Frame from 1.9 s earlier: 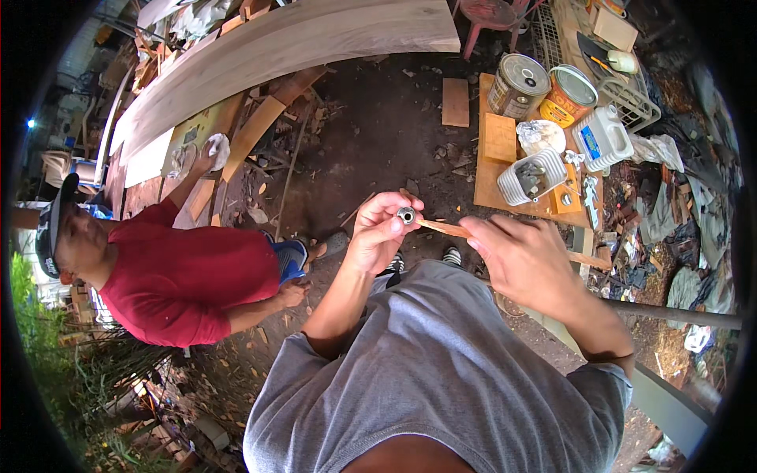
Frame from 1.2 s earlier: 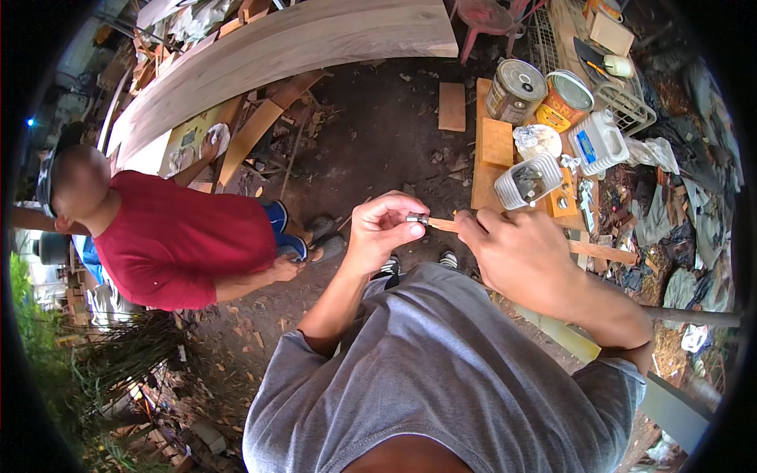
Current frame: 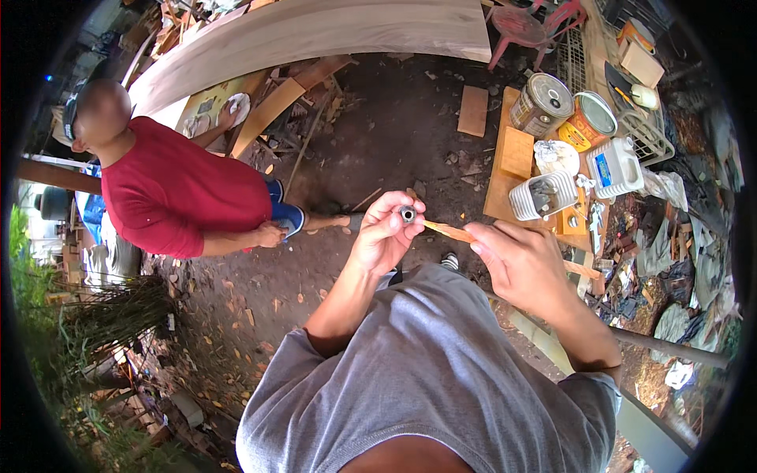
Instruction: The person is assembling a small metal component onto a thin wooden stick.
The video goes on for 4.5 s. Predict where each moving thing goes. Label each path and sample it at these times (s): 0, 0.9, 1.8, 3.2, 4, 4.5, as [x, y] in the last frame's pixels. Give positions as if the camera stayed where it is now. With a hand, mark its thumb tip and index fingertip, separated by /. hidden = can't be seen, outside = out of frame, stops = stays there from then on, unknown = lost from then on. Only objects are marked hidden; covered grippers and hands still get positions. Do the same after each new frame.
small metal nozzle: [407, 214] [420, 217] [439, 238] [424, 231] [437, 236] [416, 232]
thin pointed wooden stick: [461, 235] [465, 230] [473, 246] stops
left hand: [392, 218]/[404, 198] [424, 231]/[423, 206] [441, 251]/[446, 231] [415, 237]/[435, 219] [444, 245]/[446, 230] [401, 231]/[429, 224]
right hand: [481, 251]/[474, 230] [487, 244]/[487, 235] [494, 259]/[486, 243] [490, 264]/[485, 245] [479, 260]/[475, 245] [483, 260]/[481, 247]

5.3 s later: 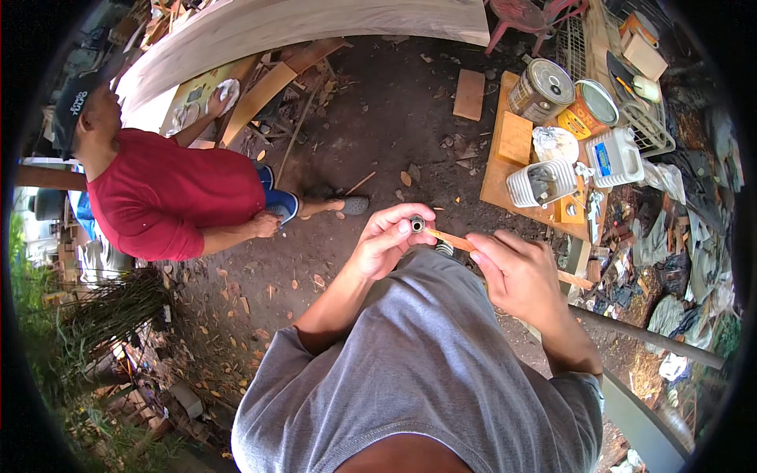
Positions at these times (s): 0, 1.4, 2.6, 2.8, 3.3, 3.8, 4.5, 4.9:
small metal nozzle: [418, 225] [424, 217] [435, 218] [428, 213] [426, 217] [429, 217] [437, 219] [433, 223]
thin pointed wooden stick: [465, 245] [476, 239] [469, 234] [465, 235] [481, 239] [478, 240] [467, 234] [463, 243]
left hand: [404, 223]/[429, 214] [411, 215]/[436, 209] [439, 227]/[445, 215] [425, 220]/[433, 212] [410, 211]/[438, 209] [412, 205]/[439, 208] [443, 223]/[447, 216] [424, 217]/[433, 215]
right hand: [478, 258]/[476, 239] [488, 248]/[485, 234] [478, 245]/[474, 227] [478, 245]/[475, 233] [492, 250]/[489, 235] [489, 255]/[488, 234] [479, 249]/[476, 231] [472, 251]/[471, 239]

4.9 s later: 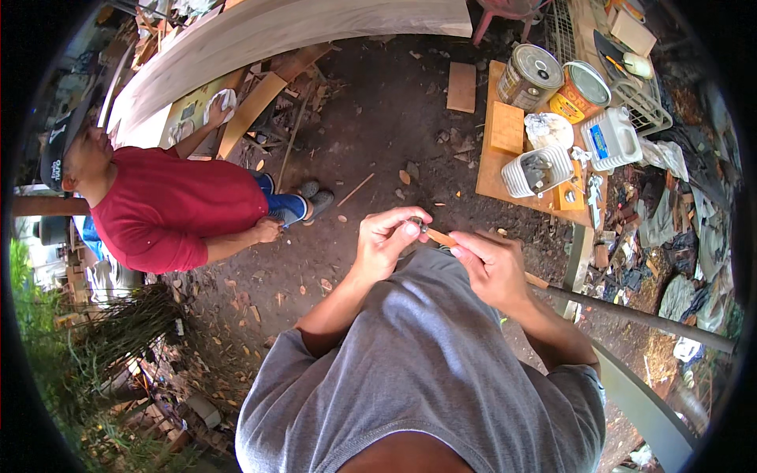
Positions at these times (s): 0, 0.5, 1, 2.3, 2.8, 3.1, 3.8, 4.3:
small metal nozzle: [419, 223] [396, 217] [402, 216] [419, 215] [422, 219] [422, 219] [423, 221] [406, 217]
left hand: [408, 218]/[419, 215] [374, 201]/[407, 212] [381, 202]/[414, 211] [422, 223]/[427, 210] [425, 224]/[428, 212] [423, 225]/[429, 213] [423, 224]/[429, 215] [390, 213]/[413, 206]
right hand: [460, 249]/[458, 237] [462, 249]/[460, 236] [463, 249]/[458, 229] [452, 240]/[440, 246] [454, 242]/[443, 242] [454, 238]/[447, 226] [455, 241]/[440, 253] [461, 247]/[449, 246]

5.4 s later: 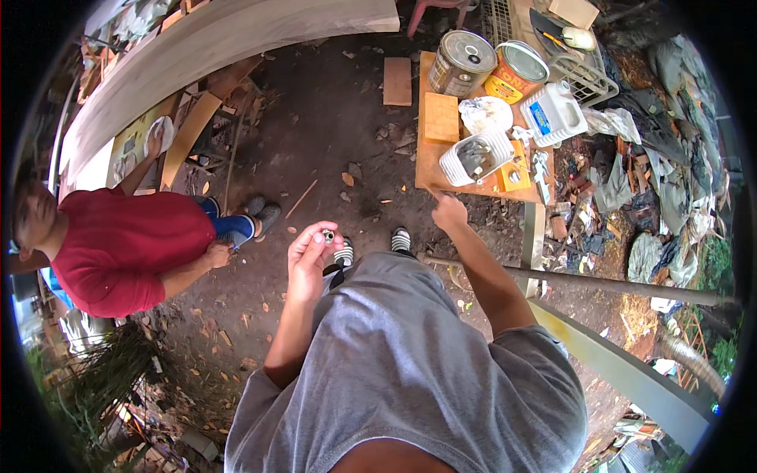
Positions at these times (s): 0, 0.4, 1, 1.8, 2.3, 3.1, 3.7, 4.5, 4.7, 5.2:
small metal nozzle: [328, 235] [313, 244] [314, 236] [339, 228] [347, 229] [343, 234] [344, 227] [345, 238] stops
thin pointed wooden stick: [436, 196] [436, 193] [445, 190] [398, 238] [391, 237] [381, 246] [389, 254] stops
left hand: [319, 234]/[333, 227] [304, 243]/[317, 233] [304, 236]/[317, 225] [324, 226]/[344, 220] [339, 228]/[351, 218] [347, 235]/[350, 227] [341, 232]/[348, 221] [330, 239]/[345, 225] stops
right hand: [439, 205]/[436, 198] [437, 199]/[438, 198] [441, 206]/[441, 198] [409, 246]/[395, 227] [414, 245]/[391, 226] [392, 255]/[372, 244] [405, 256]/[378, 248] [406, 266]/[390, 244] stops

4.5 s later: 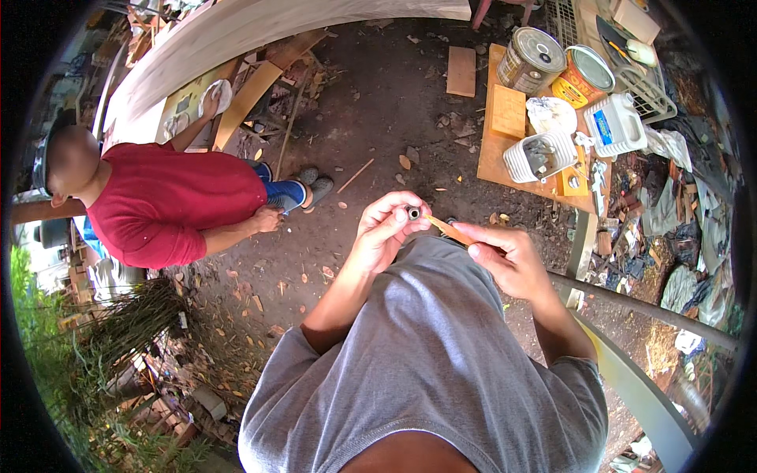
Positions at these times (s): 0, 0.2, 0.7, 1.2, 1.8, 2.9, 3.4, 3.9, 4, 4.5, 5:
small metal nozzle: [414, 213] [413, 213] [412, 212] [421, 218] [372, 190] [406, 208] [429, 202] [482, 156] [487, 152] [523, 149] [516, 158]
thin pointed wooden stick: [460, 238] [459, 237] [458, 234] [457, 235] [480, 200] [457, 236] [485, 209] [535, 196] [543, 195] [565, 207] [552, 213]
left hand: [399, 212]/[416, 199] [399, 210]/[416, 200] [398, 209]/[418, 201] [424, 223]/[426, 206] [363, 187]/[380, 183] [389, 202]/[414, 198] [411, 193]/[436, 190] [468, 149]/[485, 140] [475, 146]/[492, 136] [510, 144]/[524, 133] [497, 155]/[512, 141]
right hand: [472, 250]/[459, 225] [471, 248]/[458, 224] [474, 245]/[458, 223] [473, 245]/[453, 222] [488, 226]/[482, 197] [474, 250]/[458, 223] [501, 229]/[490, 204] [544, 221]/[543, 195] [550, 223]/[553, 194] [566, 233]/[573, 204] [550, 239]/[554, 215]

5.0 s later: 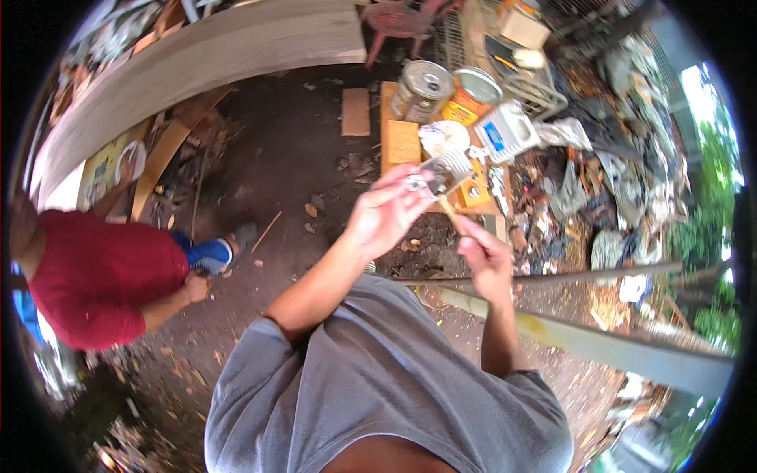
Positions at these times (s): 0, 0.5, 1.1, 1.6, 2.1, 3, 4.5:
small metal nozzle: [415, 182] [344, 236] [362, 235] [363, 243] [368, 242] [468, 155] [356, 230]
thin pointed wooden stick: [457, 221] [440, 282] [476, 229] [489, 173] [485, 181] [594, 228] [479, 226]
thin metal needle: hidden [479, 179] [479, 179] [479, 179] [477, 180] [573, 177] [482, 186]
left hand: [398, 183]/[410, 169] [338, 233]/[342, 225] [355, 233]/[359, 228] [356, 240]/[360, 236] [359, 241]/[362, 236] [453, 143]/[469, 142] [346, 226]/[350, 222]
right hand: [460, 244]/[458, 222] [438, 289]/[442, 278] [477, 220]/[483, 216] [491, 179]/[490, 174] [482, 189]/[483, 188] [572, 195]/[575, 190] [490, 194]/[489, 192]

